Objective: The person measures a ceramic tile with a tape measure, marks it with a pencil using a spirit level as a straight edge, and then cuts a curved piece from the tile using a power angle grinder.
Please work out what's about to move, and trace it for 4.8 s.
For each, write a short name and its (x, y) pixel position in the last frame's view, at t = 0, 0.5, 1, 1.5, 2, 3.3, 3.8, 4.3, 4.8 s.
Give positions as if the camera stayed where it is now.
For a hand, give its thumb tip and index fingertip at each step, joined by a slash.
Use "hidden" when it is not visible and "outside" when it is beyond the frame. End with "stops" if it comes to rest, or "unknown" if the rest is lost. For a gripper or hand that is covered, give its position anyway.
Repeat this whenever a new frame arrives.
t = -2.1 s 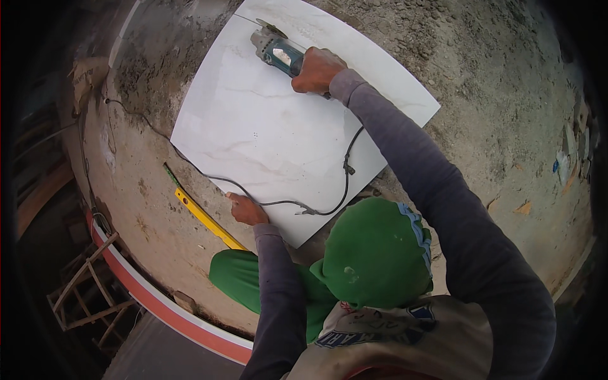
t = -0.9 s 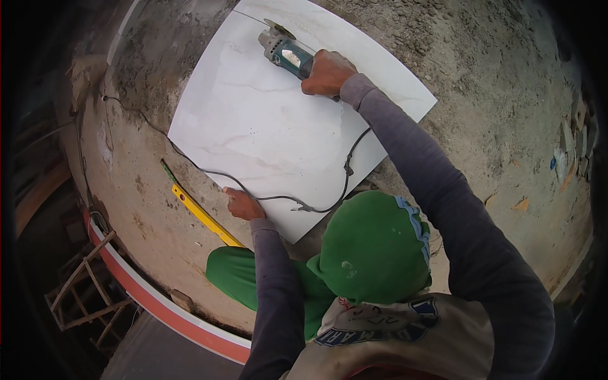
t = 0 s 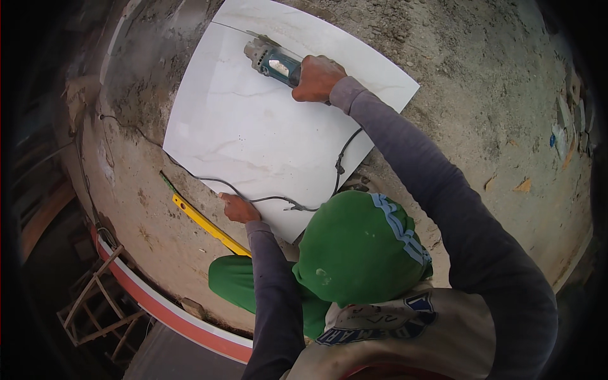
teal and silver angle grinder: (275, 64) (276, 63) (283, 68) (291, 70) (296, 74) (307, 80) (311, 83) (318, 87) (325, 93)
right hand: (302, 92)/(309, 80) (303, 93)/(311, 84) (311, 97)/(317, 85) (322, 101)/(332, 93) (326, 105)/(333, 95) (336, 113)/(348, 103) (340, 117)/(354, 106) (347, 119)/(355, 110) (356, 126)/(363, 118)

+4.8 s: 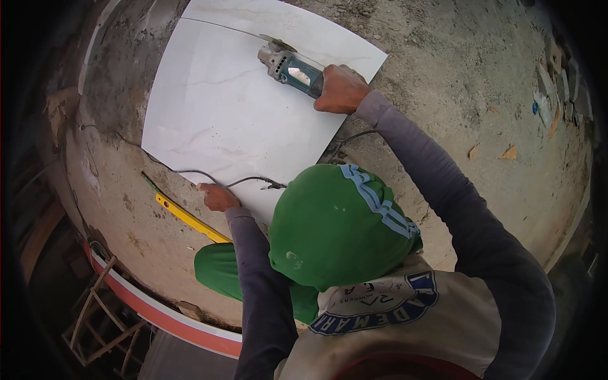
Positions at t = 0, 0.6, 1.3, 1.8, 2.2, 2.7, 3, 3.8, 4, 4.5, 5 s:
teal and silver angle grinder: (293, 71) (297, 72) (306, 78) (313, 82) (315, 83) (319, 85) (326, 90) (336, 94) (335, 97) (381, 86) (341, 113)
right hand: (326, 101)/(334, 93) (331, 104)/(340, 92) (339, 111)/(347, 100) (345, 114)/(355, 101) (347, 115)/(354, 102) (351, 117)/(358, 104) (356, 121)/(366, 107) (366, 129)/(375, 115) (364, 133)/(372, 114) (389, 128)/(394, 107) (363, 152)/(374, 132)

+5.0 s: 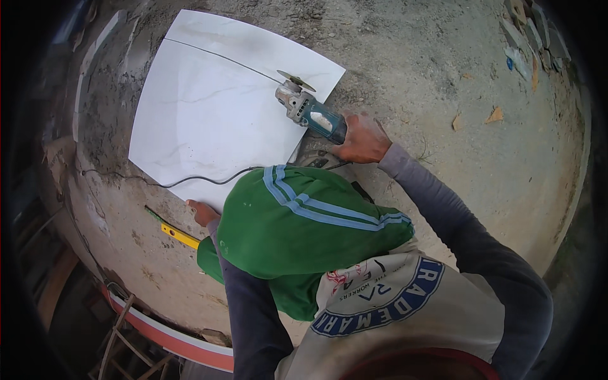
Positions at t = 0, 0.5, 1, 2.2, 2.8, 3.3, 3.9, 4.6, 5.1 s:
teal and silver angle grinder: (313, 113) (308, 118) (312, 119) (297, 109) (302, 114) (308, 116) (310, 117) (311, 121) (317, 125)
right hand: (341, 145)/(349, 124) (336, 148)/(345, 129) (339, 150)/(346, 131) (326, 140)/(335, 124) (332, 145)/(342, 131) (336, 148)/(346, 134) (335, 149)/(344, 131) (334, 154)/(345, 135) (343, 155)/(350, 140)

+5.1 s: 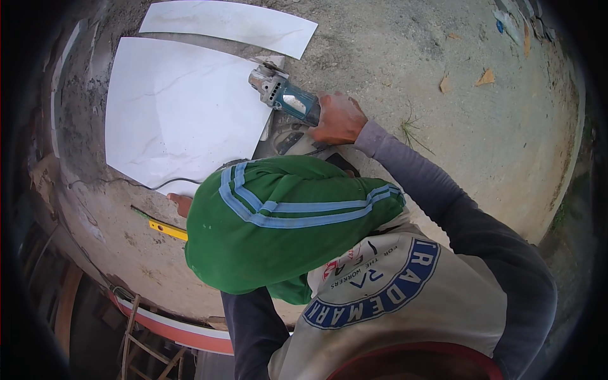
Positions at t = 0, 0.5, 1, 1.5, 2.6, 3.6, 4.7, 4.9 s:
teal and silver angle grinder: (287, 97) (289, 98) (297, 102) (359, 87) (262, 77) (256, 74) (277, 78) (279, 78)
right hand: (318, 126)/(326, 109) (318, 130)/(327, 108) (325, 133)/(334, 111) (367, 128)/(376, 110) (295, 107)/(304, 83) (289, 98)/(297, 79) (306, 104)/(315, 81) (307, 105)/(318, 81)

